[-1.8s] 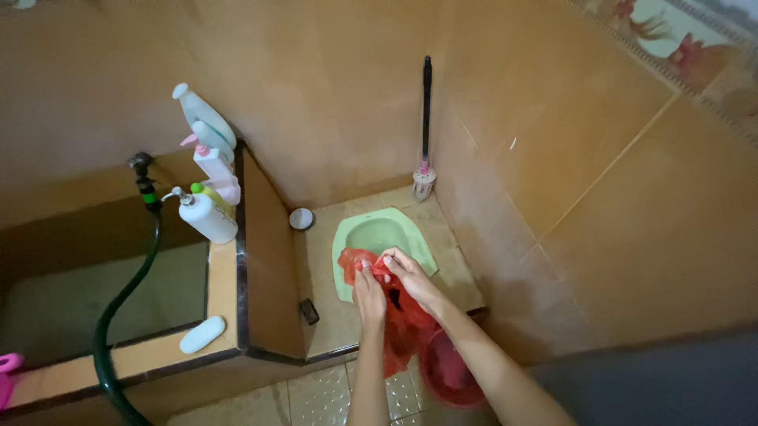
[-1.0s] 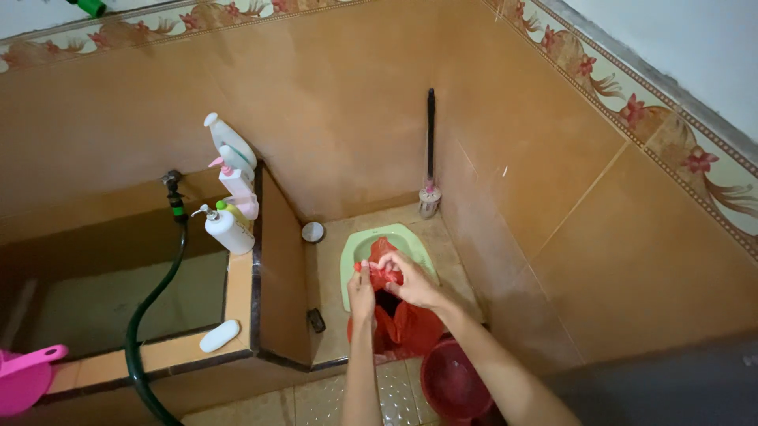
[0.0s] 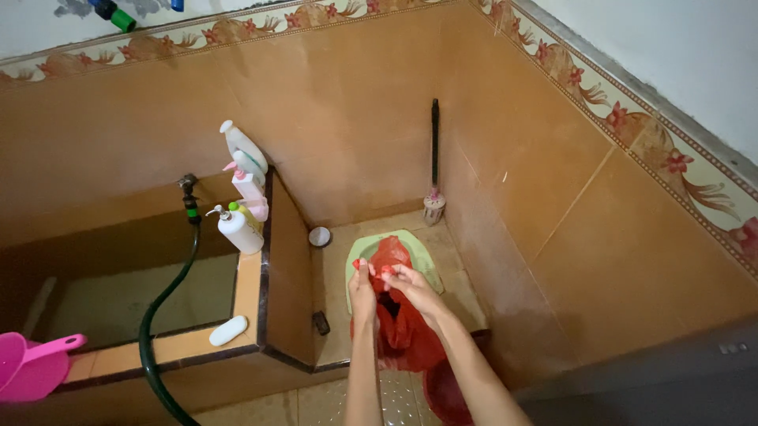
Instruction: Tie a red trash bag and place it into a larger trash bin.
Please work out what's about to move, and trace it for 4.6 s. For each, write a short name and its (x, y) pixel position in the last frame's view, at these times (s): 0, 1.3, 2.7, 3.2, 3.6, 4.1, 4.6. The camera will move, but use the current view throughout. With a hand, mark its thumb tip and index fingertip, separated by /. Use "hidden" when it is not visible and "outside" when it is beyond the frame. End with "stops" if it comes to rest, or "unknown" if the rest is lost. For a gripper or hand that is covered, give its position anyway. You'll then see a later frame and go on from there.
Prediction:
red plastic trash bag: (402, 322) (386, 332) (378, 328) (355, 368) (356, 365) (352, 357) (338, 362)
left hand: (361, 262)/(372, 274) (343, 299)/(361, 308) (331, 307)/(320, 326) (308, 322)/(282, 315) (305, 326)/(300, 325) (297, 385)/(293, 368) (274, 352)/(284, 359)
right hand: (386, 274)/(381, 275) (377, 268)/(382, 263) (340, 249)/(335, 250) (314, 299)/(335, 294) (309, 270)/(327, 277) (356, 248)/(371, 258) (329, 255)/(328, 269)

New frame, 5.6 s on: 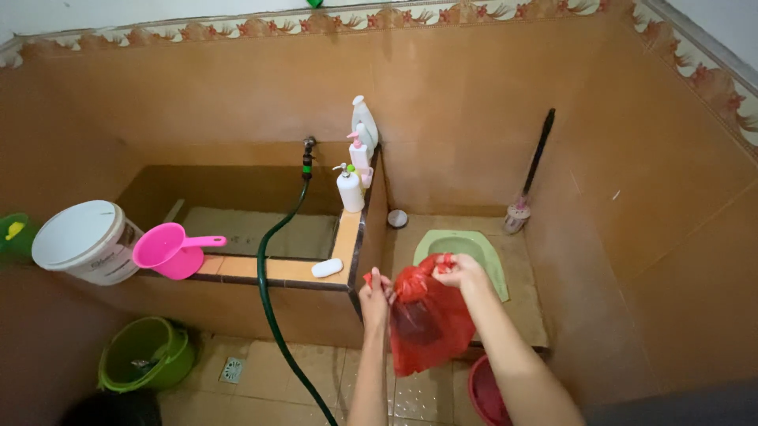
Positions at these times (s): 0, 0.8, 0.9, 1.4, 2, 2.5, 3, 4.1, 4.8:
red plastic trash bag: (426, 321) (420, 311) (419, 316) (421, 314) (411, 312) (412, 313) (407, 310) (420, 309) (423, 314)
left hand: (373, 270)/(387, 285) (402, 271)/(395, 252) (403, 273)/(396, 263) (377, 261)/(387, 270) (378, 245)/(386, 251) (380, 242)/(389, 258) (379, 244)/(388, 257) (403, 258)/(408, 251) (395, 253)/(392, 251)
right hand: (444, 257)/(445, 255) (409, 252)/(401, 233) (393, 259)/(393, 239) (417, 268)/(396, 248) (399, 259)/(389, 248) (396, 260)/(403, 257) (400, 251)/(401, 248) (407, 259)/(416, 246) (406, 256)/(410, 244)

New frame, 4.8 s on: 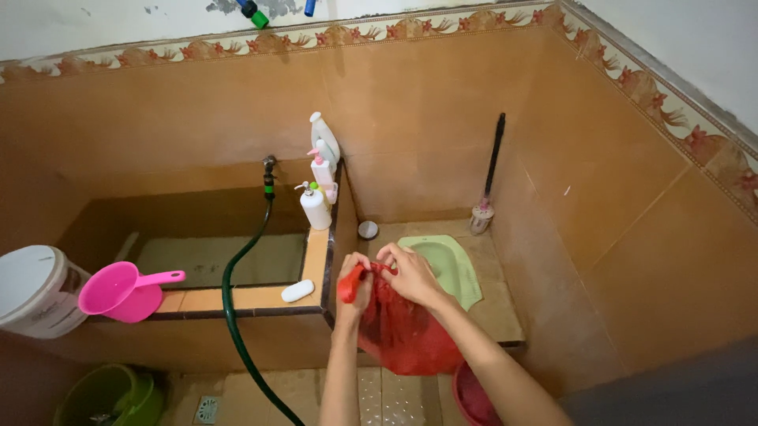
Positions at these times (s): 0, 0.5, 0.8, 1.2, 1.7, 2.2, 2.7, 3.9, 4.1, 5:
red plastic trash bag: (403, 328) (407, 327) (410, 324) (410, 320) (414, 320) (424, 326) (425, 326) (419, 340) (417, 341) (410, 349)
left hand: (369, 269)/(366, 268) (376, 264)/(372, 265) (378, 263)/(372, 259) (375, 264)/(379, 253) (379, 258)/(389, 251) (370, 252)/(385, 263) (375, 262)/(391, 266) (358, 278)/(371, 285) (361, 278)/(374, 289) (355, 278)/(370, 275)
right hand: (380, 271)/(383, 259) (384, 267)/(391, 258) (387, 265)/(391, 258) (387, 267)/(381, 261) (394, 251)/(390, 257) (405, 250)/(408, 260) (411, 251)/(414, 256) (412, 254)/(412, 260) (412, 254)/(413, 259) (402, 302)/(417, 266)

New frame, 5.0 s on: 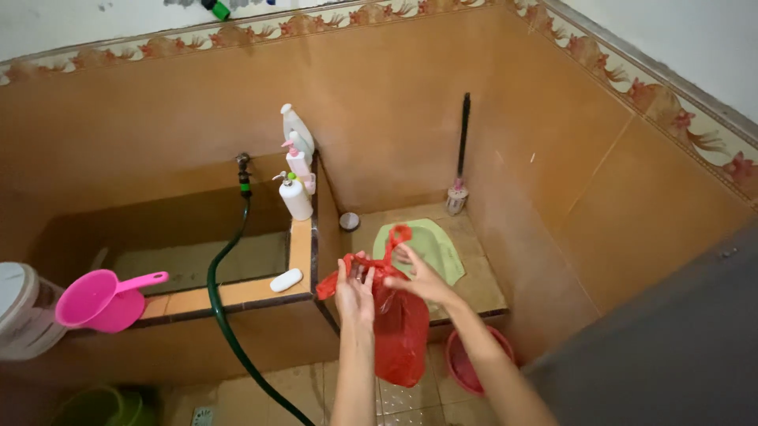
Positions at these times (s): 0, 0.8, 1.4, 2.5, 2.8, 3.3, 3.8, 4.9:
red plastic trash bag: (398, 322) (433, 284) (457, 253) (493, 298) (504, 330) (519, 392) outside outside
left hand: (339, 261)/(353, 256) (395, 231)/(395, 227) (450, 201)/(447, 197) (532, 258)/(533, 258) (547, 303)/(554, 301) (575, 375)/(588, 374) outside outside
right hand: (386, 278)/(397, 243) (434, 237)/(437, 227) (470, 210)/(473, 202) (547, 273)/(556, 267) (565, 315)/(577, 309) (594, 404)/(614, 401) outside outside

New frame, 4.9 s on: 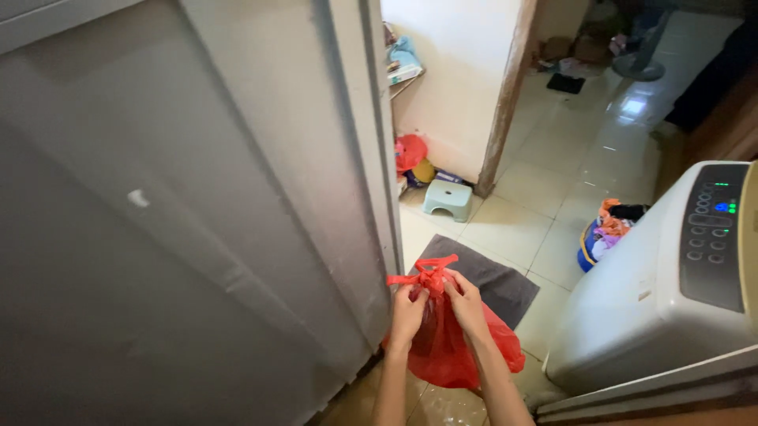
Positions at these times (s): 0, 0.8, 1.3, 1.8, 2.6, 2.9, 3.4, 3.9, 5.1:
red plastic trash bag: (445, 335) (474, 286) (466, 231) (460, 203) (460, 142) (462, 125) (442, 124) (407, 115) (370, 95)
left hand: (427, 290)/(425, 289) (458, 238)/(455, 242) (450, 195)/(448, 197) (441, 167)/(442, 169) (438, 121)/(437, 125) (438, 108)/(435, 110) (415, 111)/(412, 114) (377, 109)/(377, 114) (342, 95)/(341, 97)
right hand: (445, 280)/(439, 269) (478, 234)/(475, 224) (470, 186)/(464, 181) (459, 159)/(453, 156) (452, 113)/(445, 115) (449, 98)/(442, 99) (427, 100)/(420, 101) (390, 91)/(384, 91) (350, 78)/(344, 81)

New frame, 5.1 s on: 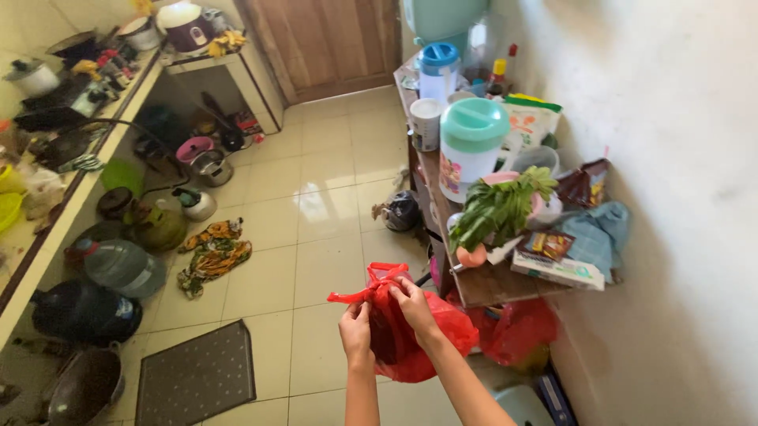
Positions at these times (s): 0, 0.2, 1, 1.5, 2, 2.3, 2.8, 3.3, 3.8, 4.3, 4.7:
red plastic trash bag: (406, 333) (395, 323) (326, 236) (282, 174) (250, 119) (236, 94) (225, 55) (232, 27) (235, 7) outside outside
left hand: (366, 300)/(369, 294) (354, 292)/(358, 284) (294, 212)/(300, 214) (263, 155)/(266, 156) (238, 105)/(241, 106) (226, 78)/(230, 80) (220, 38)/(225, 40) (227, 14)/(231, 16) outside outside outside
right hand: (391, 286)/(384, 280) (380, 276)/(372, 272) (311, 194)/(307, 192) (274, 140)/(272, 138) (244, 87)/(242, 87) (233, 63)/(232, 64) (227, 27)/(226, 27) (233, 2)/(231, 2) outside outside outside

